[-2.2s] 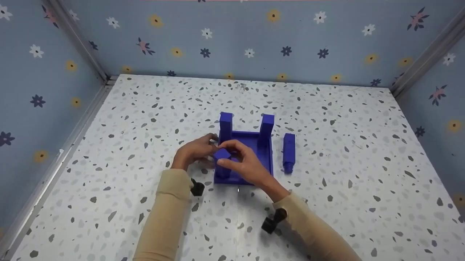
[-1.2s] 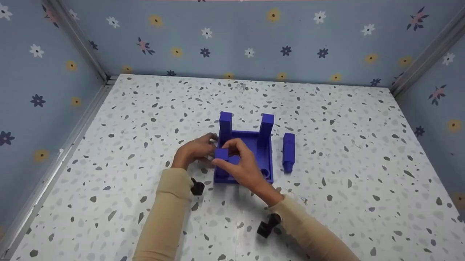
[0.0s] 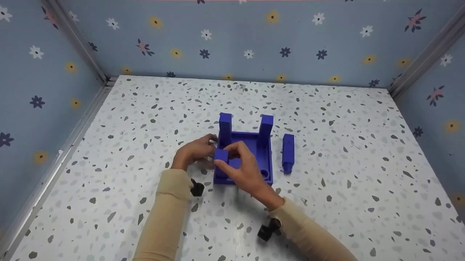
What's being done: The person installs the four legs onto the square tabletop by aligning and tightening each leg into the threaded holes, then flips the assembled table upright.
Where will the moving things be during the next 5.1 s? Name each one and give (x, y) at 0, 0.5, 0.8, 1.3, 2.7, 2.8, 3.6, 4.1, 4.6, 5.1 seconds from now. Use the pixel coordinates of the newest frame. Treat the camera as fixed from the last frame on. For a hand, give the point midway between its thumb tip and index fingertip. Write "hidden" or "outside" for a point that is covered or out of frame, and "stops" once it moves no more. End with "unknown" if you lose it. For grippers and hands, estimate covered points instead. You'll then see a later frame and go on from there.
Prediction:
right hand: (215, 153) (216, 154) (216, 153) (216, 153) (256, 128) (260, 126) (285, 125) (289, 130) (284, 136) (284, 138)

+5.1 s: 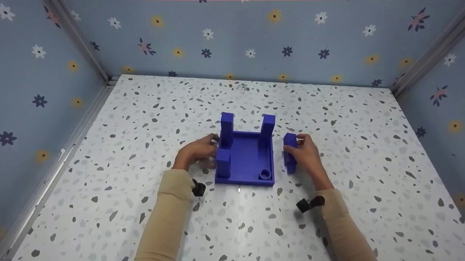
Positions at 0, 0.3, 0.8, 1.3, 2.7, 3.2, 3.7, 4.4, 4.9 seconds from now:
blue square table leg: (290, 152) (292, 152) (292, 148) (292, 146) (270, 161) stops
right hand: (286, 138) (289, 138) (290, 130) (292, 125) (271, 146) (270, 150) (270, 153) (270, 155) (270, 147)

